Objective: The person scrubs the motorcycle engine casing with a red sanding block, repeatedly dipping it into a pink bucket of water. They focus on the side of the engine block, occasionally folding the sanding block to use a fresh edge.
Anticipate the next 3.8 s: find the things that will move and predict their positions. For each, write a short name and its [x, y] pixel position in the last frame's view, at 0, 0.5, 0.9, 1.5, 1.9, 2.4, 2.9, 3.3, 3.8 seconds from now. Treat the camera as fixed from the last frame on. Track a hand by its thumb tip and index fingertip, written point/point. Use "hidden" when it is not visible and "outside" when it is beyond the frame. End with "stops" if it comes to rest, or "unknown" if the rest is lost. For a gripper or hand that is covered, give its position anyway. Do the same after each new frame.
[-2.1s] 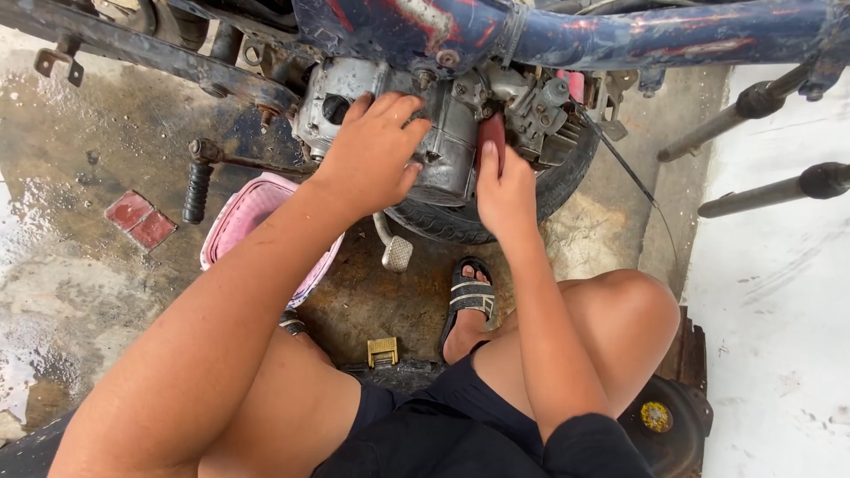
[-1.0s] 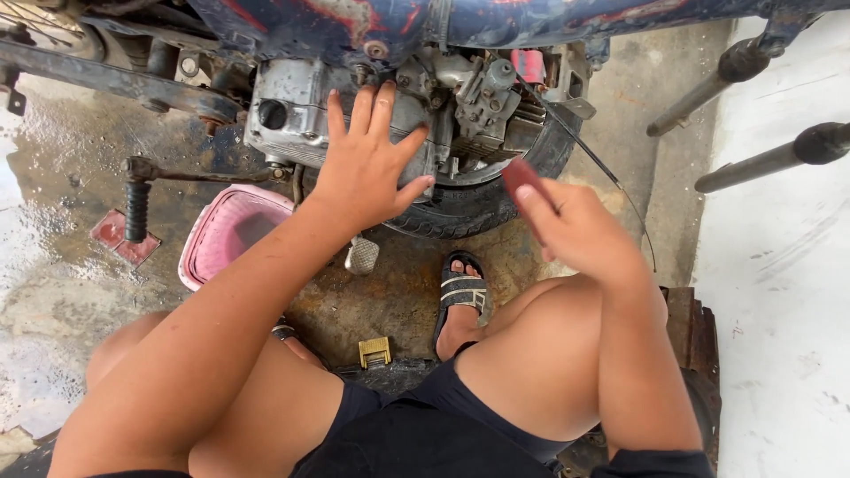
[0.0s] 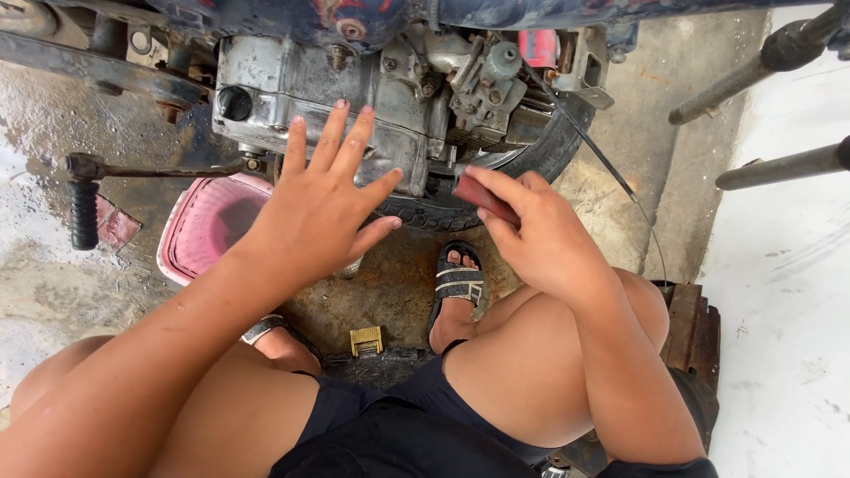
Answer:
red folded sandpaper: [483, 199] [434, 132] [431, 141] [438, 148] [424, 141] [424, 132] [427, 131] [430, 113] [431, 119]
left hand: [400, 224]/[400, 169] [390, 229]/[383, 179] [386, 235]/[380, 186] [393, 237]/[387, 186] [392, 240]/[387, 187] [387, 243]/[380, 193] [387, 242]/[379, 195] [391, 211]/[394, 141] [381, 202]/[385, 140]
right hand: [489, 211]/[468, 166] [435, 151]/[440, 98] [439, 169]/[438, 106] [446, 172]/[444, 114] [426, 166]/[436, 108] [418, 140]/[435, 98] [421, 145]/[436, 102] [429, 124]/[428, 100] [430, 130]/[432, 100]

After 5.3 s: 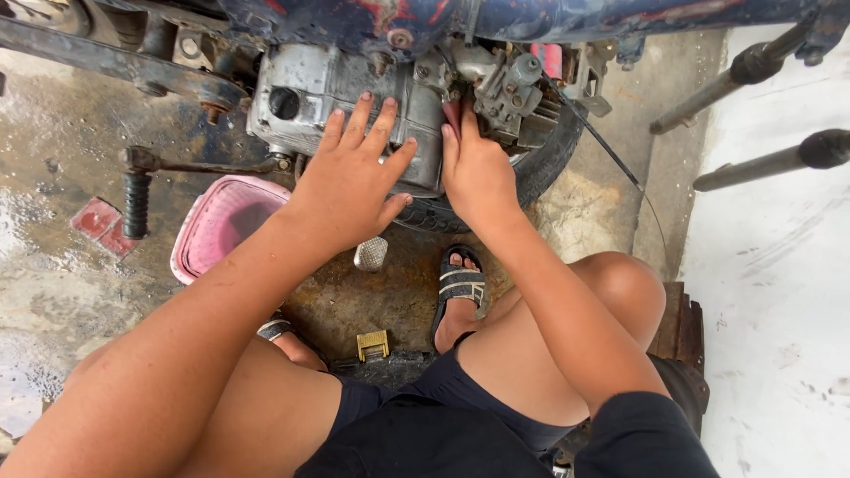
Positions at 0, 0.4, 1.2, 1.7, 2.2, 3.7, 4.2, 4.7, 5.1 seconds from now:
red folded sandpaper: [452, 116] [448, 133] [514, 220] [497, 208] [497, 198] [444, 131] [444, 138] [449, 131] [440, 132]
left hand: [408, 200]/[412, 139] [409, 198]/[410, 146] [459, 182]/[449, 128] [497, 167]/[459, 107] [460, 197]/[449, 141] [421, 201]/[432, 134] [421, 200]/[434, 136] [417, 200]/[433, 137] [418, 194]/[424, 141]
right hand: [447, 130]/[464, 98] [443, 144]/[459, 112] [511, 238]/[483, 217] [494, 226]/[476, 220] [492, 214]/[469, 197] [442, 148]/[446, 107] [440, 157]/[450, 113] [454, 151]/[450, 116] [450, 154]/[444, 112]

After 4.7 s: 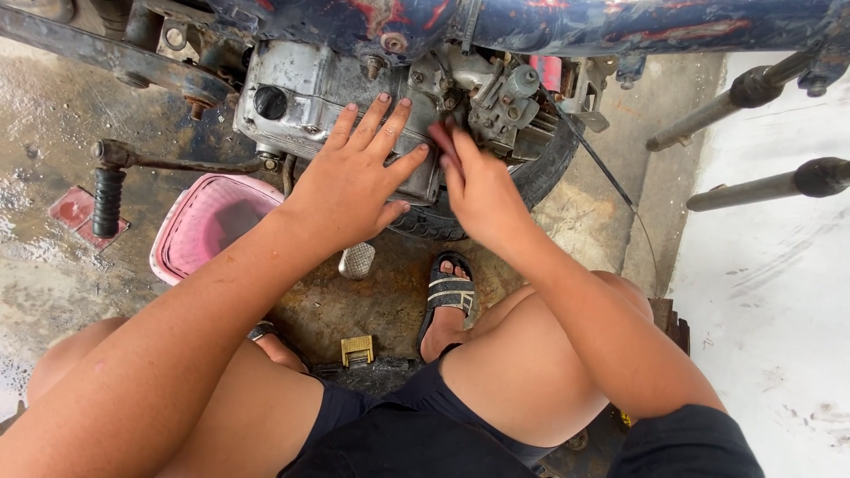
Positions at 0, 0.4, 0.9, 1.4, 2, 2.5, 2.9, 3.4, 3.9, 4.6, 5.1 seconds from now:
left hand: [406, 208]/[425, 145] [407, 202]/[415, 148] [403, 189]/[395, 155] [396, 190]/[392, 152] [392, 195]/[391, 158] [395, 191]/[392, 151] [399, 190]/[395, 152] [401, 186]/[395, 147] [400, 192]/[395, 153] stops
right hand: [446, 160]/[443, 124] [441, 163]/[437, 120] [441, 169]/[434, 130] [441, 163]/[435, 136] [435, 178]/[431, 147] [456, 166]/[448, 128] [451, 163]/[443, 150] [454, 164]/[445, 135] [436, 172]/[429, 130] [441, 163]/[435, 122] [436, 160]/[422, 128]

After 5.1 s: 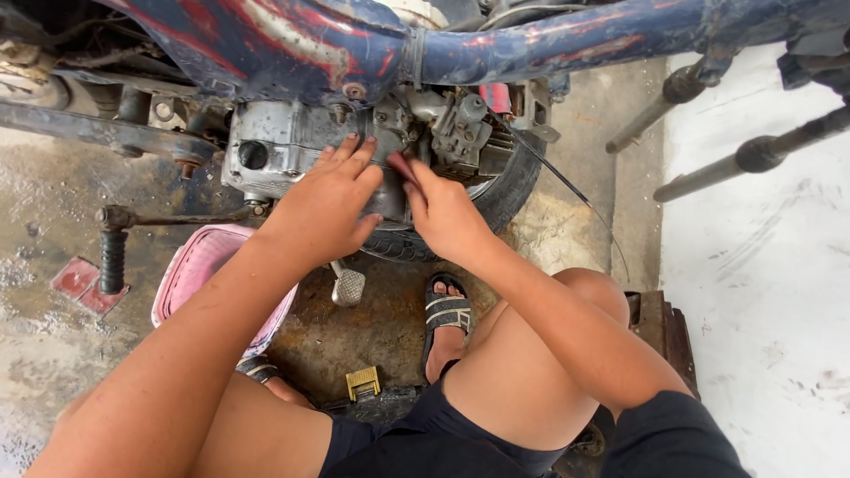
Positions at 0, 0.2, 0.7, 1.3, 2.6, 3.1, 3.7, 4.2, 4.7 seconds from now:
red folded sandpaper: [401, 167] [397, 172] [406, 172] [407, 173] [467, 280] [460, 279] [438, 170] [416, 174] [430, 185]
left hand: [379, 221]/[373, 184] [379, 220]/[371, 183] [379, 219]/[372, 181] [378, 220]/[372, 179] [458, 210]/[419, 176] [430, 220]/[410, 171] [376, 191]/[367, 153] [374, 188]/[366, 155] [358, 191]/[349, 156]
right hand: [407, 186]/[392, 159] [403, 191]/[389, 170] [419, 192]/[415, 164] [412, 198]/[402, 189] [481, 289]/[455, 263] [474, 287]/[447, 264] [430, 183]/[442, 199] [417, 185]/[407, 197] [426, 198]/[410, 169]

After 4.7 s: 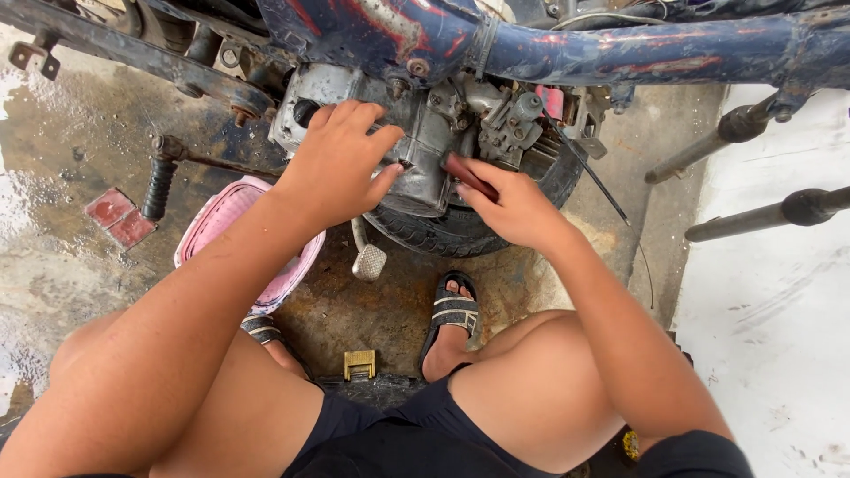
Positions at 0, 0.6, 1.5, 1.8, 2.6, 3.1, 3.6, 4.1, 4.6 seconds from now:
red folded sandpaper: [469, 177] [436, 155] [440, 144] [432, 145] [430, 136] [445, 146] [434, 129] [438, 146] [432, 179]
left hand: [397, 169]/[395, 134] [404, 144]/[393, 118] [406, 142]/[395, 115] [404, 143]/[395, 116] [402, 145]/[392, 116] [402, 146]/[395, 119] [403, 148]/[394, 120] [406, 148]/[405, 110] [409, 156]/[405, 162]
right hand: [463, 188]/[451, 158] [440, 168]/[424, 134] [439, 157]/[438, 121] [436, 162]/[421, 130] [435, 153]/[425, 116] [447, 161]/[440, 151] [438, 140]/[427, 118] [440, 166]/[447, 136] [433, 173]/[426, 199]

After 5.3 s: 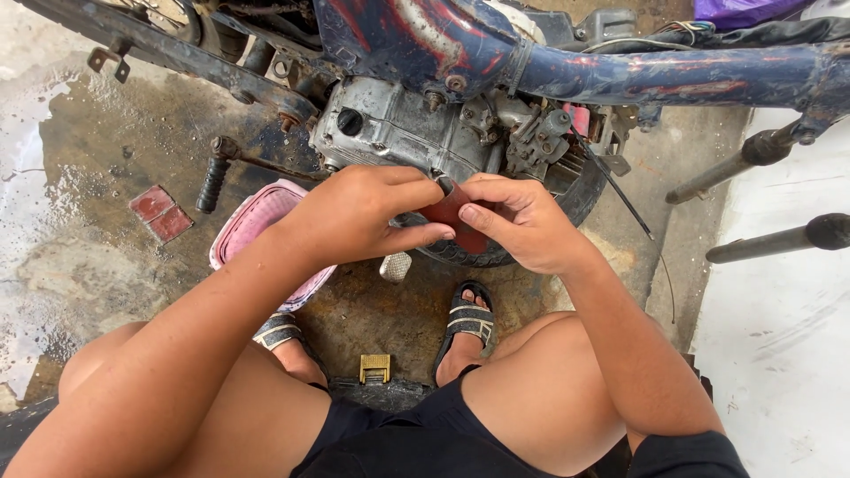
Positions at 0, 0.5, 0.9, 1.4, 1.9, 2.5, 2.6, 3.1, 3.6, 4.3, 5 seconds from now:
red folded sandpaper: [454, 215] [463, 230] [462, 230] [471, 229] [487, 225] [483, 216] [481, 215] [482, 218] [482, 209] [467, 248] [460, 191]
left hand: [442, 229]/[440, 210] [460, 233]/[431, 209] [463, 229]/[462, 190] [467, 244]/[442, 221] [474, 239]/[470, 219] [464, 213]/[451, 190] [467, 215]/[458, 192] [456, 221]/[457, 166] [455, 191]/[450, 163] [481, 210]/[479, 214] [443, 174]/[453, 163]
right hand: [461, 205]/[447, 208] [473, 218]/[453, 212] [473, 209]/[450, 215] [455, 220]/[460, 207] [488, 191]/[483, 219] [470, 203]/[476, 201] [469, 199]/[470, 202] [466, 214]/[483, 206] [464, 228]/[468, 189] [469, 267]/[455, 252] [509, 194]/[474, 164]

